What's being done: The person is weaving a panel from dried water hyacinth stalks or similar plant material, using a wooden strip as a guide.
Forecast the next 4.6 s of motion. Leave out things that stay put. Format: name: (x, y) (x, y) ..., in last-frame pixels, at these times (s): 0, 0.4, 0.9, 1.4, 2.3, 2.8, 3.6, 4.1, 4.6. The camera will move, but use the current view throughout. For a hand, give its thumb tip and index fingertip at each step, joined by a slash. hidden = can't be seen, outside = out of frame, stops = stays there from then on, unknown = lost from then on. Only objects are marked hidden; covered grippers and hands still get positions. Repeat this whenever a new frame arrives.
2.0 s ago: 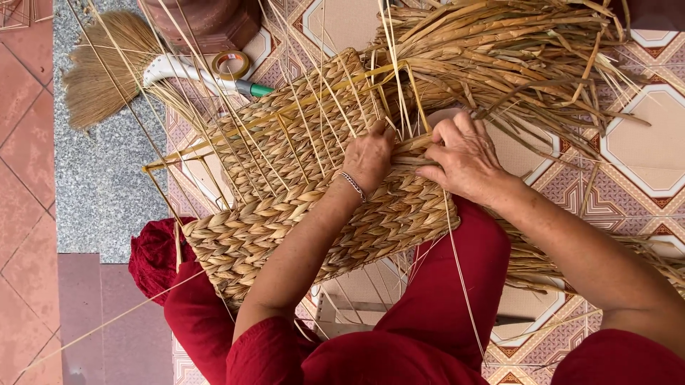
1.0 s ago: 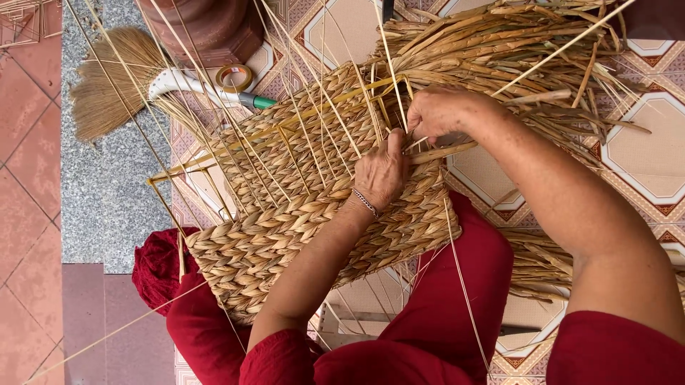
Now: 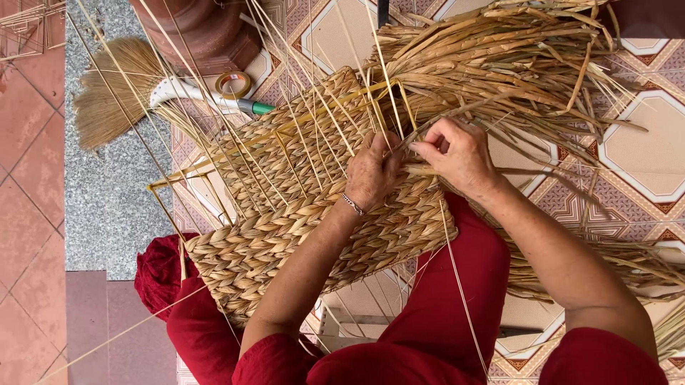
woven water hyacinth basket on wire frame: (310, 200) (312, 194) (312, 192) (311, 196) (310, 192) (310, 185) (312, 189) (304, 194) (295, 180)
dried water hyacinth weaving strand: (449, 115) (503, 118) (441, 166) (457, 151) (484, 118) (537, 133) (421, 66) (429, 149) (431, 147)
left hand: (399, 152)/(395, 143) (390, 170)/(386, 168) (389, 140)/(377, 123) (395, 151)/(403, 145) (399, 153)/(395, 149) (402, 135)/(374, 88) (411, 133)/(394, 115) (413, 145)/(407, 146) (230, 206)/(229, 197)
right hand: (415, 147)/(427, 143) (399, 153)/(413, 143) (422, 155)/(430, 151) (456, 158)/(462, 154) (415, 144)/(425, 134) (443, 164)/(445, 145) (431, 124)/(430, 117) (416, 122)/(412, 120) (462, 114)/(447, 119)

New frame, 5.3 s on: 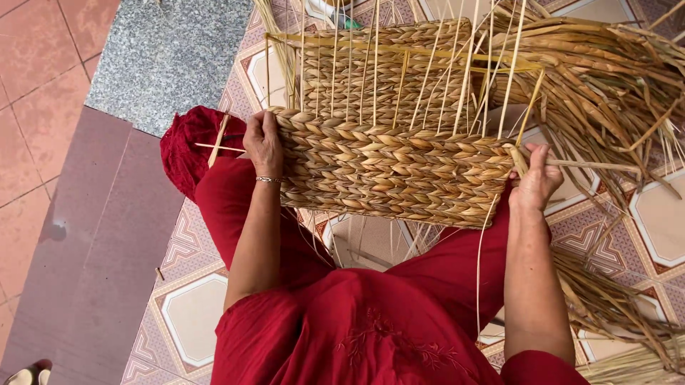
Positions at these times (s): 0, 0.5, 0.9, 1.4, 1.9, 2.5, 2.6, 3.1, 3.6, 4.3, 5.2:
woven water hyacinth basket on wire frame: (385, 126) (392, 118) (373, 131) (437, 146) (438, 157) (403, 142) (406, 141) (410, 147) (411, 151) (409, 157) (402, 151)
tied bundle of thin pale reeds: hidden (640, 367) (640, 367) (640, 367) (640, 367) (640, 367) (640, 367) (639, 367) (647, 381) (610, 340) (610, 340)
dried water hyacinth weaving strand: (557, 164) (554, 156) (529, 193) (517, 180) (496, 178) (473, 145) (478, 146) (484, 147) (486, 155) (487, 165) (485, 151)
left hand: (268, 113)/(270, 115) (262, 100)/(271, 104) (238, 117)/(242, 127) (479, 143)/(485, 134) (463, 151)/(460, 145) (427, 114)/(424, 109) (433, 115)/(429, 111) (443, 119)/(438, 111) (446, 124)/(440, 118) (450, 134)/(447, 127) (445, 125)/(443, 116)
right hand: (543, 143)/(528, 149) (569, 142)/(530, 138) (542, 149)/(524, 163) (532, 158)/(518, 162) (556, 279)/(557, 281) (549, 354)/(549, 359) (563, 360)/(568, 372) (539, 350)/(551, 353) (528, 347)/(527, 350) (483, 347)/(479, 342) (496, 309)/(501, 305)

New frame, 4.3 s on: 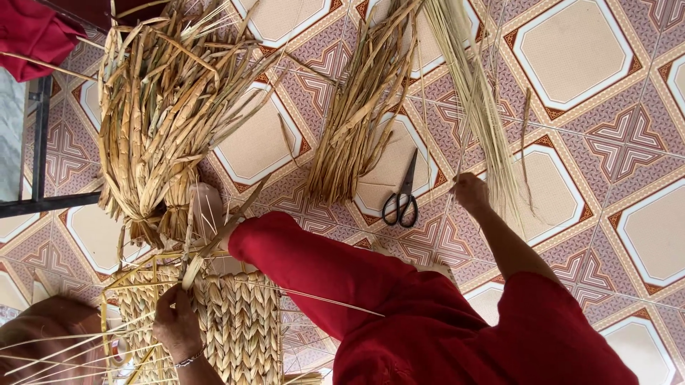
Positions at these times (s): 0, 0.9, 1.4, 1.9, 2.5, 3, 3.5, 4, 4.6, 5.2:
woven water hyacinth basket on wire frame: (196, 326) (190, 333) (187, 332) (186, 330) (188, 320) (193, 326) (177, 328) (183, 335) (170, 338) (178, 325)
single thin pale reed: hidden hidden (442, 156) (425, 150) (418, 113) (412, 78) (242, 192) (265, 190) (225, 259) (231, 247)
dried water hyacinth weaving strand: (227, 227) (216, 226) (211, 223) (217, 216) (223, 208) (219, 216) (207, 219) (147, 207) (193, 221) (198, 215)
left hand: (176, 291)/(176, 287) (170, 295)/(167, 291) (166, 287)/(165, 284) (171, 281)/(169, 277) (178, 268)/(174, 264) (180, 262)/(177, 257) (195, 240)/(186, 235) (174, 226)/(175, 230) (155, 226)/(163, 221) (165, 227)/(167, 228)
right hand: (454, 182)/(451, 183) (419, 158)/(416, 150) (445, 192)/(439, 177) (435, 183)/(433, 175) (472, 225)/(472, 220) (443, 203)/(437, 196) (247, 210)/(233, 200) (257, 177)/(251, 172) (195, 261)/(183, 258) (200, 241)/(202, 236)

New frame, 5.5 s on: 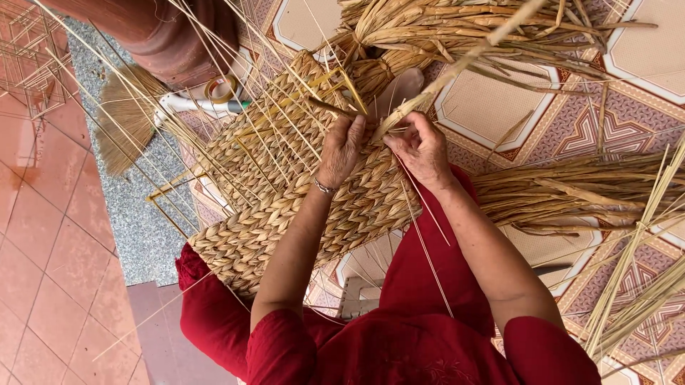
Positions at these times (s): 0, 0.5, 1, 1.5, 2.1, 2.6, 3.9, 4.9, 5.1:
woven water hyacinth basket on wire frame: (300, 180) (299, 182) (297, 186) (298, 188) (308, 189) (308, 192) (279, 207) (288, 187) (290, 184)
single thin pale reed: (411, 180) (409, 181) (410, 181) (414, 195) stops
long dried water hyacinth stalk: hidden hidden hidden hidden hidden hidden (614, 168) (279, 157) (305, 148)
dried water hyacinth weaving strand: (444, 80) (418, 71) (347, 89) (338, 157) (293, 176) (293, 175) (256, 184) (249, 168) (252, 164)
left hand: (361, 120)/(367, 121) (364, 147)/(371, 142) (355, 124)/(337, 99) (346, 150)/(350, 144) (255, 192)/(266, 181) (261, 196)/(298, 193) (343, 164)/(342, 148) (301, 130)/(291, 137) (336, 130)/(330, 135)
right hand: (385, 137)/(395, 120) (384, 123)/(385, 123) (375, 126)/(367, 123) (499, 107)/(494, 105) (515, 189)/(502, 175) (517, 183)/(511, 170) (677, 123)/(674, 111) (373, 111)/(368, 105) (383, 118)/(382, 115)

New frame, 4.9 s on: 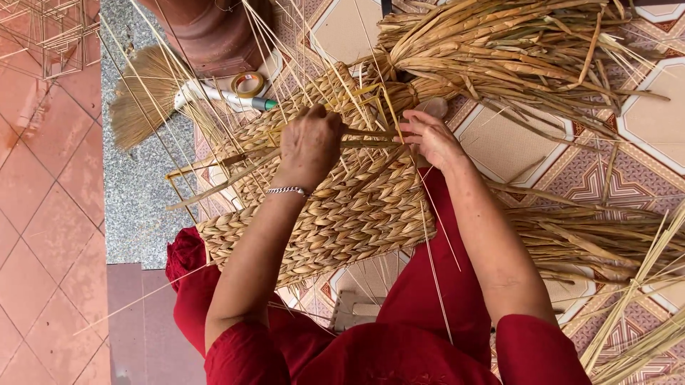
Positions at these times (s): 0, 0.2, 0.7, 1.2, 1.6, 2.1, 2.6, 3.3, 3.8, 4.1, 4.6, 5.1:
long dried water hyacinth stalk: (310, 148) (336, 143) (478, 122) (449, 106) (321, 115) (331, 170) (331, 172) (337, 181) (363, 190) (360, 171) (375, 183) (368, 209)
left hand: (343, 124)/(331, 129) (373, 131)/(366, 134) (380, 161)/(385, 147) (421, 151)/(420, 135) (390, 140)/(383, 134) (385, 155)/(380, 155) (351, 155)/(378, 155) (359, 173)/(360, 162) (377, 190)/(376, 156) (356, 152)/(348, 132) (356, 153)/(367, 154) (354, 174)/(350, 157)
right hand: (410, 119)/(404, 113) (417, 127)/(415, 125) (512, 104)/(520, 106) (459, 115)/(476, 87) (401, 149)/(391, 125) (404, 145)/(398, 134) (397, 140)/(391, 132) (394, 136)/(400, 140) (393, 136)/(384, 133) (388, 146)/(386, 141) (390, 141)/(385, 136) (386, 146)/(388, 148)

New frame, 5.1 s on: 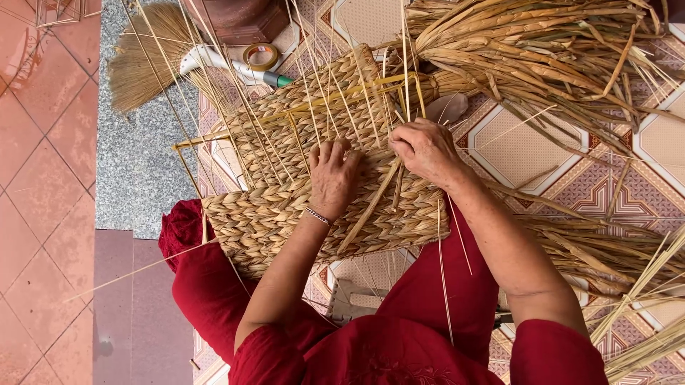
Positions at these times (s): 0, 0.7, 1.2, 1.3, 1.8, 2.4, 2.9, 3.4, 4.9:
long dried water hyacinth stalk: (370, 205) (355, 169) (335, 135) (339, 138) (329, 166) (342, 166) (342, 171) (354, 157) (331, 177)
left hand: (361, 168)/(359, 150) (373, 188)/(367, 176) (369, 154)/(368, 152) (376, 144)/(367, 133) (374, 165)/(370, 147) (341, 161)/(336, 147) (367, 194)/(363, 176) (357, 159)/(357, 151) (342, 198)/(341, 185)
right hand: (395, 143)/(397, 146) (394, 140)/(382, 138) (393, 146)/(392, 143) (395, 147)/(394, 144) (385, 147)/(382, 145) (387, 143)/(389, 144) (381, 136)/(376, 133) (381, 152)/(378, 144) (369, 147)/(360, 147)

